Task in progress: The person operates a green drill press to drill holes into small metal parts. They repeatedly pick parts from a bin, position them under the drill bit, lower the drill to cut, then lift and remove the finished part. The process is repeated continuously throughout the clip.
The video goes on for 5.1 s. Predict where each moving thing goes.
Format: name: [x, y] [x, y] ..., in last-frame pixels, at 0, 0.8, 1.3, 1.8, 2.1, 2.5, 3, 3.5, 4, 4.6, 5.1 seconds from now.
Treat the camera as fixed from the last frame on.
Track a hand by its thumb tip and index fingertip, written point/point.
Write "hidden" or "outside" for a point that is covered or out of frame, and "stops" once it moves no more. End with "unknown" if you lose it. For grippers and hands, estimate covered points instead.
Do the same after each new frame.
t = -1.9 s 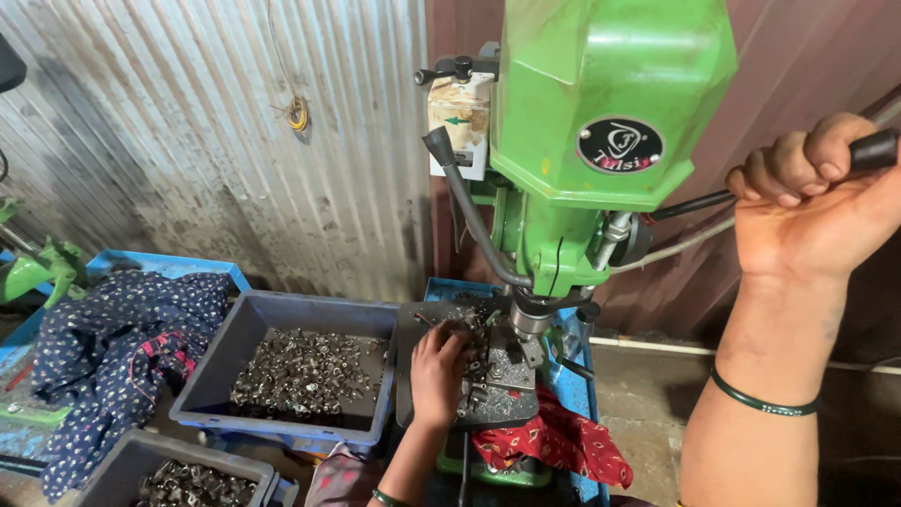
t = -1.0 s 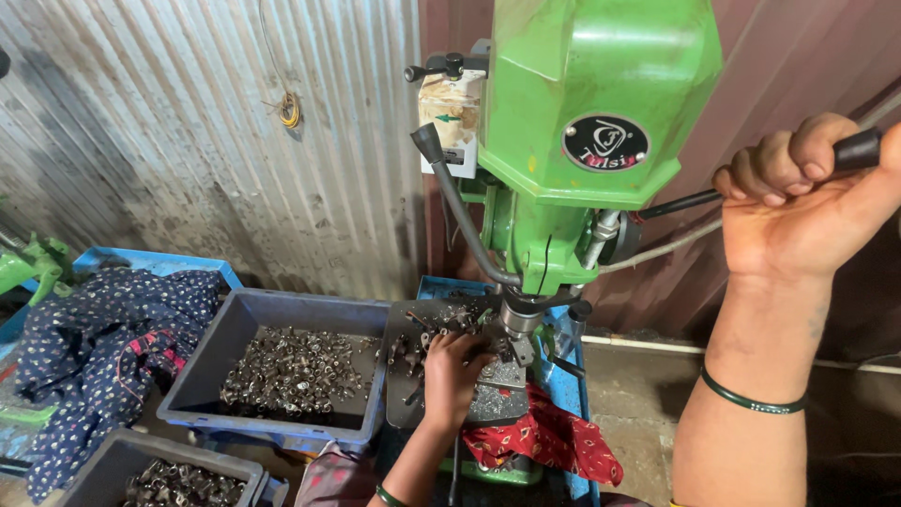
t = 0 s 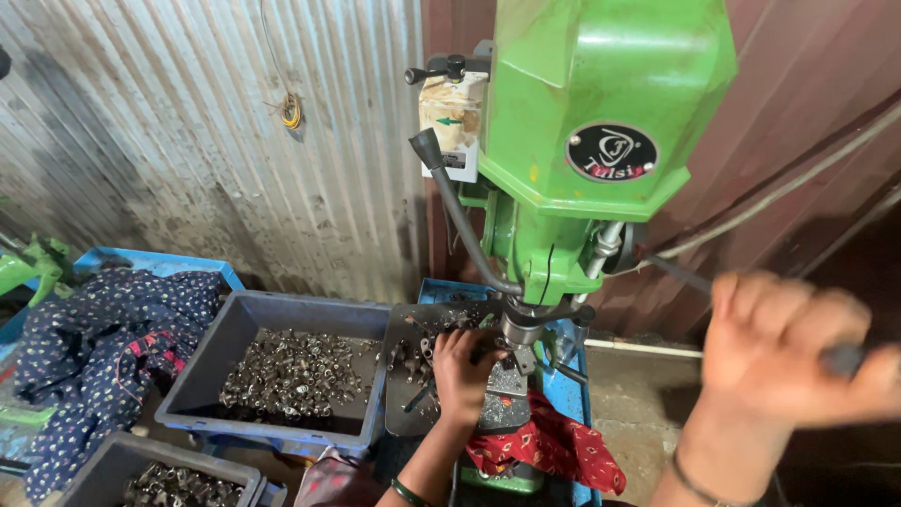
drill press feed lever with black grip: [746, 308] [741, 172] [749, 181] [750, 179] [745, 198] [718, 307] [723, 254] [732, 311] [722, 316] [735, 182] [732, 181]
small metal part: [498, 345] [484, 320] [498, 345] [502, 352] [498, 344] [496, 338] [499, 339] [497, 346] [497, 341] [400, 319] hidden
left hand: [503, 355]/[490, 334] [486, 332]/[478, 339] [486, 353]/[481, 338] [496, 359]/[489, 346] [494, 351]/[490, 338] [493, 342]/[490, 331] [495, 344]/[491, 334] [493, 351]/[489, 339] [493, 344]/[490, 334] [398, 336]/[384, 317] [400, 345]/[397, 337]
right hand: outside/[810, 349] [882, 116]/[794, 181] outside/[806, 194] [884, 131]/[804, 195] [879, 163]/[804, 221] [842, 379]/[759, 360] [833, 252]/[785, 285] [843, 348]/[799, 363] [824, 375]/[782, 381] [822, 139]/[807, 168] [826, 145]/[810, 170]

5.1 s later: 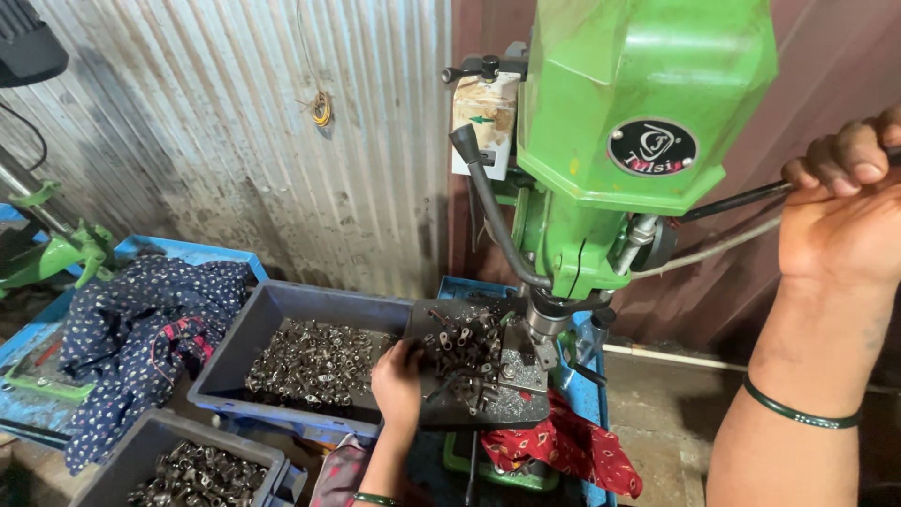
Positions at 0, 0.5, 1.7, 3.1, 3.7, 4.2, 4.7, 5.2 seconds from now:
drill press feed lever with black grip: [788, 186] [807, 185] [765, 325] [800, 184] [765, 320] [785, 248] [789, 186] [799, 183]
small metal part: hidden [504, 347] [501, 345] [527, 347] [525, 340] [525, 341] [432, 333] hidden
left hand: [420, 346]/[417, 338] [513, 358]/[506, 352] [492, 340]/[476, 327] [523, 357]/[520, 344] [517, 348]/[517, 335] [516, 350]/[515, 338] [442, 343]/[430, 327] [459, 348]/[455, 328]
right hand: outside/[882, 175] outside/[886, 183] [887, 393]/[824, 391] outside/[877, 179] [882, 383]/[820, 394] outside/[870, 291] [891, 140]/[873, 177] outside/[877, 182]

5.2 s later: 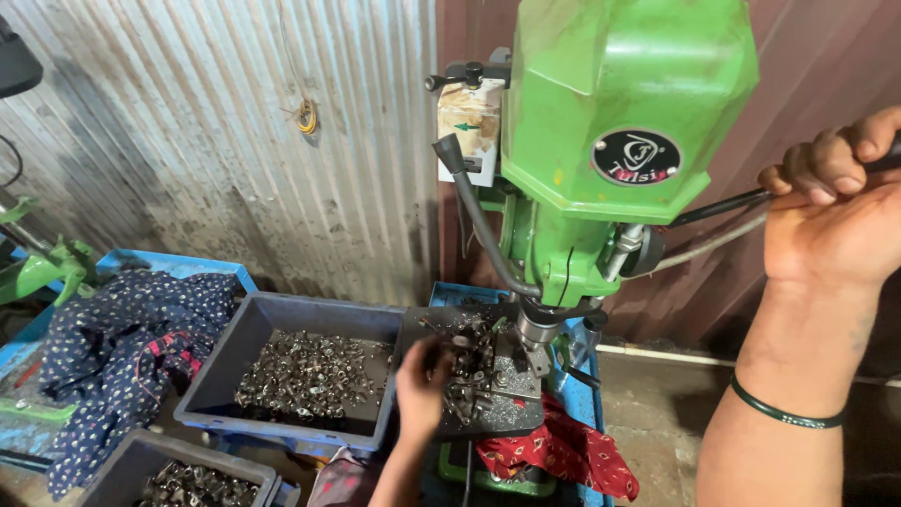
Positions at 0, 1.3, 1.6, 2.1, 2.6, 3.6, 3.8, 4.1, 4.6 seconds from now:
drill press feed lever with black grip: [781, 189] [749, 323] [776, 280] [779, 177] [781, 190] [750, 309] [773, 232] [771, 175] [773, 175]
small metal part: [442, 352] [513, 350] [516, 349] [509, 350] [515, 353] [502, 346] [504, 349] [397, 318] [326, 387]
left hand: [450, 357]/[445, 337] [506, 358]/[508, 341] [505, 359]/[508, 346] [496, 361]/[493, 348] [509, 367]/[507, 351] [491, 353]/[485, 333] [500, 356]/[494, 338] [422, 334]/[410, 319] [462, 343]/[453, 333]
right hand: [895, 144]/[856, 187] [876, 393]/[811, 392] outside/[845, 312] outside/[851, 170] outside/[849, 194] [892, 379]/[808, 357] outside/[835, 253] outside/[831, 168] outside/[835, 172]

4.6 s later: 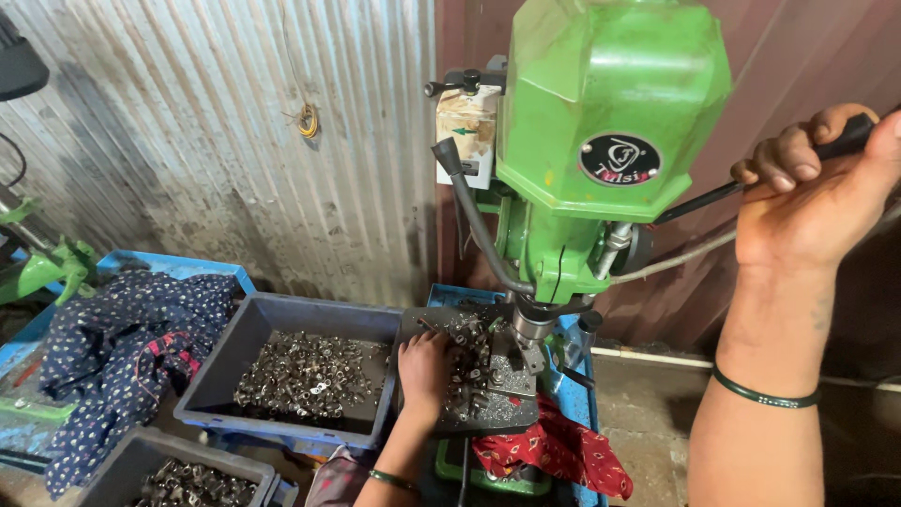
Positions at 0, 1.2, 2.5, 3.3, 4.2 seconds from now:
drill press feed lever with black grip: [757, 177] [756, 198] [755, 186] [730, 314] [758, 187]
left hand: [457, 344]/[449, 334] [514, 354]/[505, 338] [500, 343]/[496, 343] [502, 354]/[494, 335] [462, 340]/[457, 329]
right hand: outside/[816, 175] outside/[818, 203] outside/[821, 188] [881, 372]/[794, 360] [885, 151]/[825, 197]

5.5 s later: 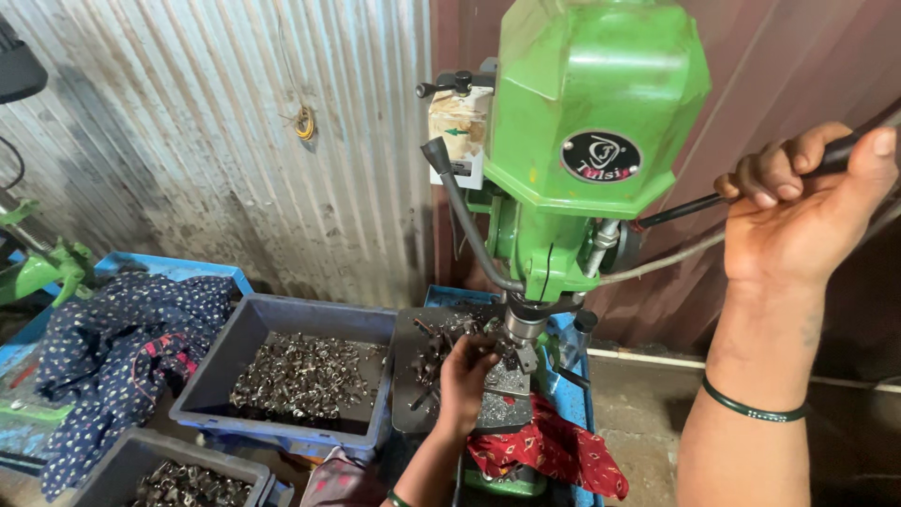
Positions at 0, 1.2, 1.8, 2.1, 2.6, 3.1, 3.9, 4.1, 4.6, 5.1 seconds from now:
drill press feed lever with black grip: [741, 190] [717, 317] [747, 195] [744, 200] [741, 252] [711, 313] [742, 204] stops
left hand: [498, 348]/[495, 335] [500, 357]/[494, 341] [488, 342]/[480, 338] [484, 350]/[483, 337] [496, 353]/[489, 334] [475, 342]/[459, 321] [479, 352]/[466, 331] [481, 352]/[473, 332] [494, 362]/[486, 335] [501, 358]/[493, 339]
right hand: [884, 167]/[800, 202] [837, 384]/[764, 377] [900, 174]/[800, 205] [895, 196]/[795, 217] [883, 287]/[786, 292] [829, 383]/[756, 367] [884, 191]/[795, 225] [892, 197]/[795, 225] stops

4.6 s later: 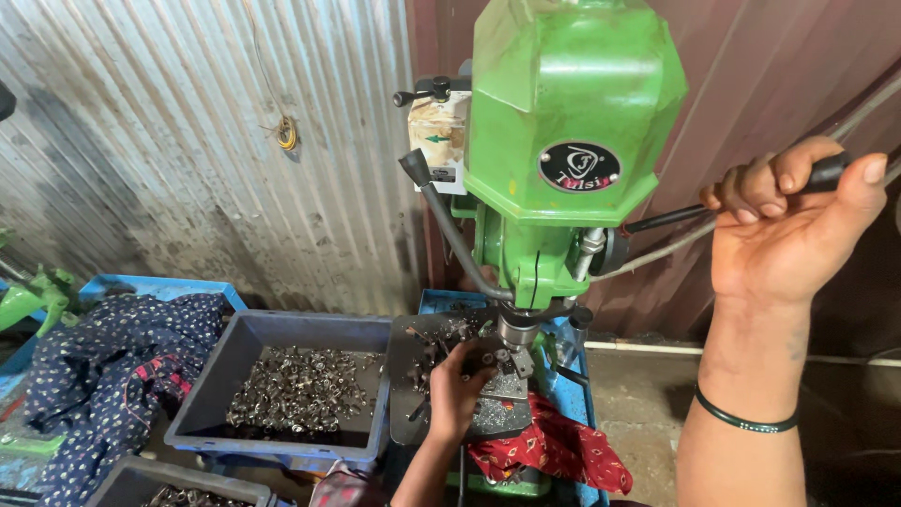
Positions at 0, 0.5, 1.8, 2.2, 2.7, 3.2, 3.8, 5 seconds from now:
drill press feed lever with black grip: [734, 201] [730, 202] [695, 316] [680, 325] [686, 205] [671, 170] [694, 207] [703, 188]
small metal part: [490, 359] [497, 356] hidden hidden hidden [471, 366] [478, 360] [379, 333]
left hand: [492, 370]/[482, 343] [499, 367]/[489, 347] [485, 373]/[478, 355] [482, 365]/[475, 347] [470, 350]/[464, 341] [464, 376]/[459, 363] [473, 370]/[469, 355] [406, 351]/[391, 334]
right hand: [886, 181]/[784, 220] [884, 182]/[782, 218] [800, 387]/[738, 374] [780, 397]/[717, 390] [816, 141]/[746, 205] [784, 72]/[734, 135] [830, 166]/[752, 221] [834, 128]/[764, 195]

